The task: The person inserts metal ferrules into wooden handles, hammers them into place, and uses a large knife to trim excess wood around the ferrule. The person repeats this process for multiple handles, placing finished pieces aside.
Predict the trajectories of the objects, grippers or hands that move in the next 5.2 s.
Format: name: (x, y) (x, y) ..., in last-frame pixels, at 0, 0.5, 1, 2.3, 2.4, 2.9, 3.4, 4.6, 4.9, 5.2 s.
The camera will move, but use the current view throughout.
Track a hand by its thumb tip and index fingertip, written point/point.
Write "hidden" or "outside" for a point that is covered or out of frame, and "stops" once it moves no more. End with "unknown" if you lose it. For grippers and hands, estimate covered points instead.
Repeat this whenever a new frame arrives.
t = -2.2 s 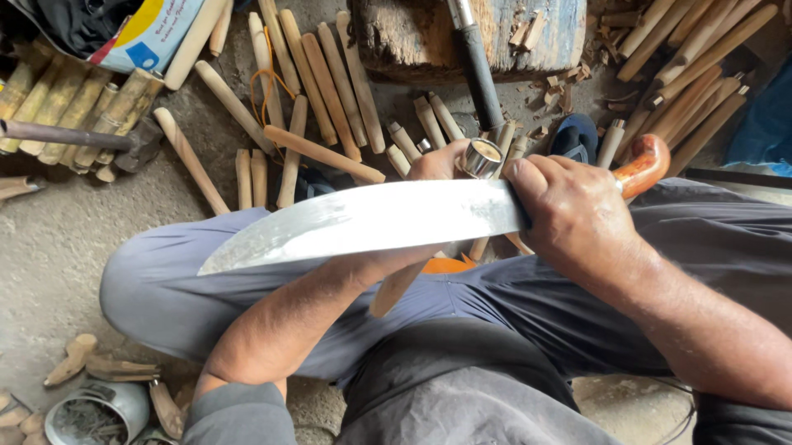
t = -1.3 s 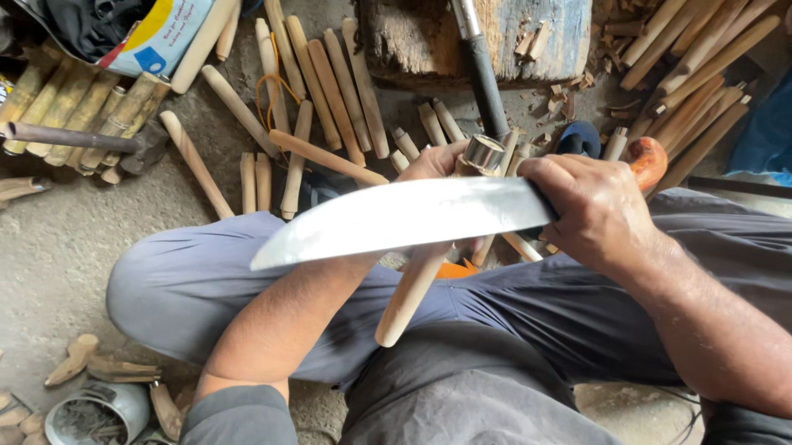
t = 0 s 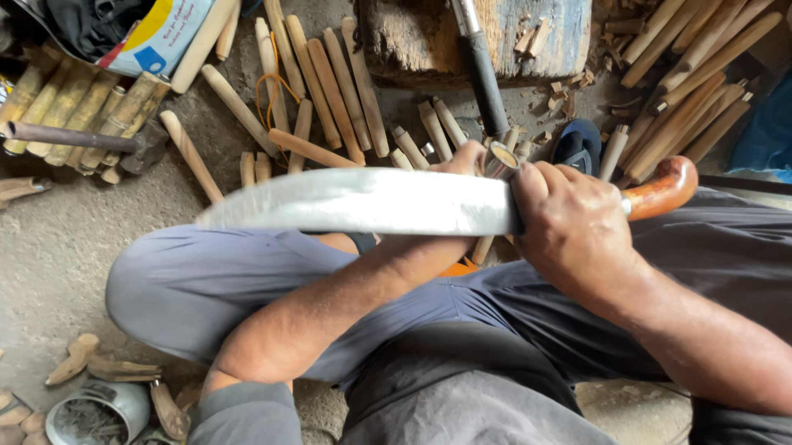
large knife with orange-brown grip: (452, 205) (468, 203) (477, 209) (478, 195) (478, 195) (430, 200) (471, 176) (470, 206) (443, 194) (456, 199)
wooden handle with metal ferrule: (476, 185) (429, 246) (424, 247) (422, 249) (422, 250) (445, 251) (430, 236) (427, 255) (442, 248) (435, 252)
left hand: (496, 183)/(486, 171) (500, 189)/(501, 176) (499, 191)/(501, 173) (458, 171)/(480, 154) (461, 175)/(482, 152) (503, 190)/(477, 137) (471, 181)/(467, 142) (481, 186)/(494, 162) (502, 195)/(491, 158) (480, 191)/(480, 148)
right hand: (525, 205)/(528, 188) (544, 211)/(535, 175) (538, 202)/(531, 172) (539, 216)/(532, 162) (541, 214)/(532, 163) (509, 185)/(509, 165) (528, 171)/(528, 148) (531, 195)/(529, 169) (509, 196)/(513, 173) (509, 170)/(509, 149)

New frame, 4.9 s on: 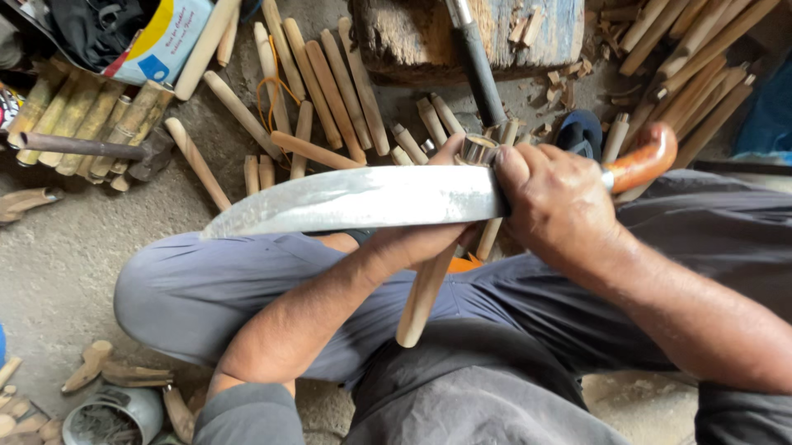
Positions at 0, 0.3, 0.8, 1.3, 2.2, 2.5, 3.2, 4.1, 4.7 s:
large knife with orange-brown grip: (443, 195) (456, 199) (553, 81) (479, 194) (482, 209) (487, 209) (468, 218) (481, 211) (462, 210)
wooden handle with metal ferrule: (443, 247) (436, 252) (417, 246) (421, 246) (431, 252) (431, 250) (442, 256) (443, 252) (444, 250)
left hand: (500, 193)/(489, 158) (479, 191)/(478, 149) (468, 187)/(467, 168) (454, 179)/(477, 167) (480, 182)/(490, 170) (477, 189)/(490, 169) (482, 187)/(493, 171) (489, 216)/(491, 169) (512, 200)/(496, 169)
right hand: (509, 195)/(511, 173) (508, 170)/(507, 149) (588, 115)/(595, 114) (537, 202)/(529, 161) (543, 216)/(529, 177) (544, 211)/(531, 175) (519, 196)/(523, 176) (519, 213)/(530, 174) (518, 213)/(519, 177)

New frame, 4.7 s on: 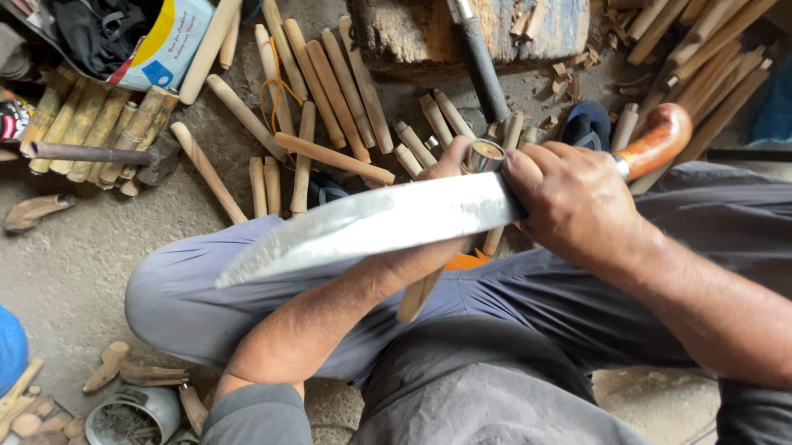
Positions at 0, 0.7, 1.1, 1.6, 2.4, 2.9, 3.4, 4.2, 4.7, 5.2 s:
large knife with orange-brown grip: (460, 206) (476, 203) (490, 163) (636, 58) (486, 155) (481, 198) (665, 63) (537, 199) stops
wooden handle with metal ferrule: (443, 247) (442, 238) (435, 234) (435, 208) (439, 217) (433, 245) (374, 88) (375, 56) (430, 33) outside
ball-peen hammer with black grip: (474, 40) (474, 40) (474, 40) (474, 40) (474, 40) (474, 40) (474, 40) (474, 40) (640, 76) hidden
left hand: (509, 194)/(493, 164) (496, 202)/(479, 161) (484, 181)/(468, 147) (441, 148)/(455, 119) (453, 163)/(464, 132) (464, 205)/(479, 166) (433, 75)/(410, 69) (463, 30)/(423, 14) (514, 12)/(475, 6) outside
right hand: (517, 208)/(516, 171) (526, 203)/(525, 175) (541, 152)/(541, 133) (605, 108)/(605, 92) (550, 163)/(541, 133) (539, 194)/(517, 161) (634, 75)/(649, 76) (485, 100)/(520, 48) (610, 99)/(609, 96) outside

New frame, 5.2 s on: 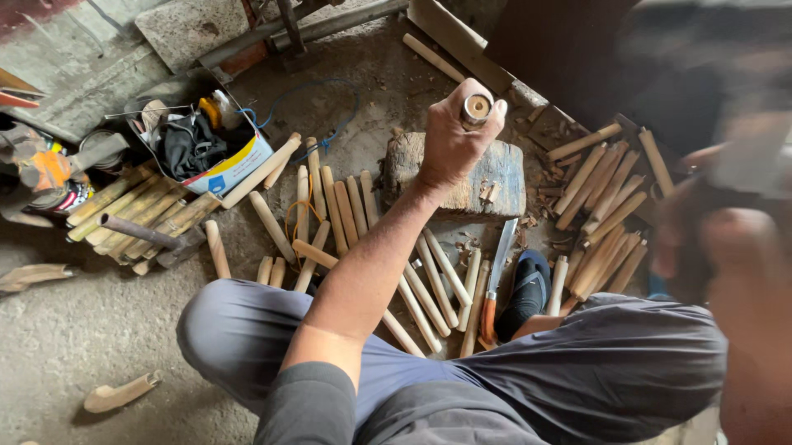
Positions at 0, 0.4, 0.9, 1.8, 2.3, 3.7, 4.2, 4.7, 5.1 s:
wooden handle with metal ferrule: (474, 117) (479, 120) (490, 122) (479, 122) (484, 123) (490, 129) (494, 126) (485, 137) (482, 167)
ball-peen hammer with black grip: (724, 161) (705, 133) (622, 152) (699, 146) (629, 149) (735, 151) (732, 150) (588, 167) (589, 192)
left hand: (497, 108)/(489, 120) (505, 107)/(494, 118) (515, 118)/(490, 98) (505, 107)/(494, 119) (515, 120)/(501, 107) (519, 122)/(505, 131) (522, 125)/(507, 134) (519, 128)/(498, 123) (510, 157)/(487, 116)
right hand: (675, 209)/(658, 180) (672, 139)/(658, 109) (619, 182)/(611, 172) (645, 151)/(637, 135) (632, 175)/(622, 168) (702, 201)/(686, 183) (665, 158)/(645, 168) (590, 190)/(589, 189) (590, 214)/(581, 219)

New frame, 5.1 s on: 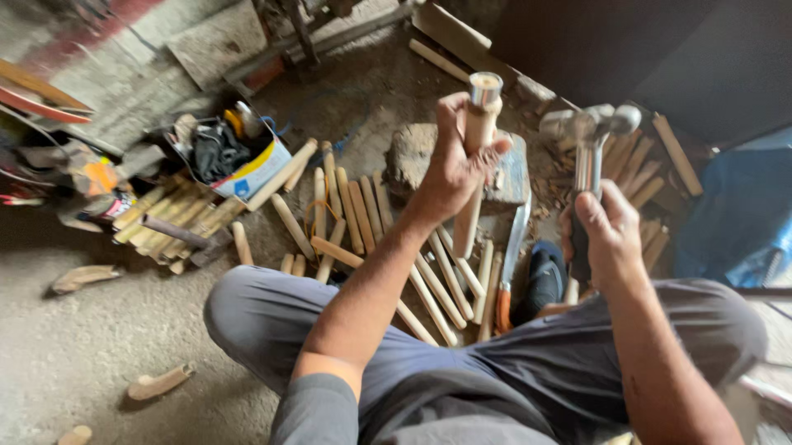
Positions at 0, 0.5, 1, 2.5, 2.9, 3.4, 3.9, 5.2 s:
wooden handle with metal ferrule: (475, 163) (479, 187) (462, 172) (445, 126) (418, 143) (397, 182) hidden hidden
ball-peen hammer with black grip: (587, 185) (559, 213) (577, 194) (527, 119) (493, 165) (446, 183) stops
left hand: (500, 152)/(477, 117) (485, 165)/(484, 113) (483, 153)/(477, 119) (474, 120)/(464, 111) (425, 143)/(420, 131) (383, 162)/(402, 159) (300, 188)/(303, 185) (350, 256)/(345, 257)
right hand: (583, 202)/(577, 210) (556, 219)/(548, 221) (560, 210)/(571, 200) (517, 150)/(534, 136) (483, 182)/(495, 169) (433, 210)/(431, 203) (494, 176)/(503, 160) (412, 276)/(427, 267)

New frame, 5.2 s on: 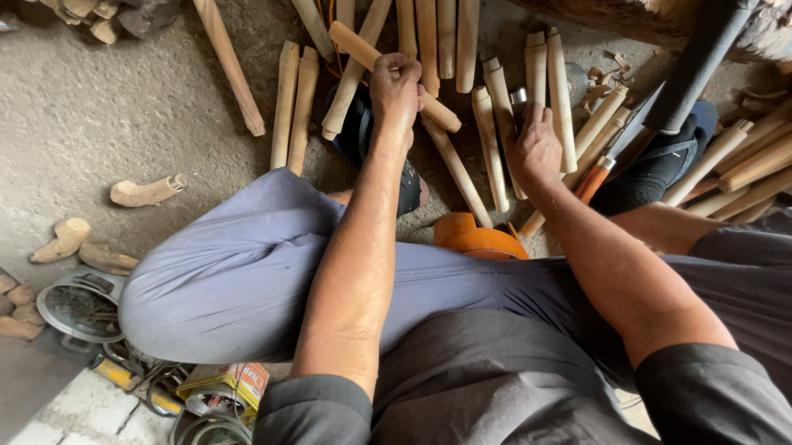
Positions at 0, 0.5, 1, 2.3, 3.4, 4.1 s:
plain wooden handle with stepped tip: (536, 93) (536, 93) (536, 93) (486, 98) (506, 93) (731, 116)
shiny metal ferrule ring: (520, 98) (532, 107) (543, 117) (713, 83) (705, 126) hidden
left hand: (416, 65)/(407, 59) (449, 80)/(444, 76) (461, 81)/(457, 76) (571, 130)/(599, 43) (616, 129)/(651, 80) (620, 201)/(610, 182)
right hand: (502, 118)/(529, 106) (529, 112)/(515, 98) (515, 137)/(525, 120) (659, 110)/(730, 47) (660, 138)/(705, 99) outside

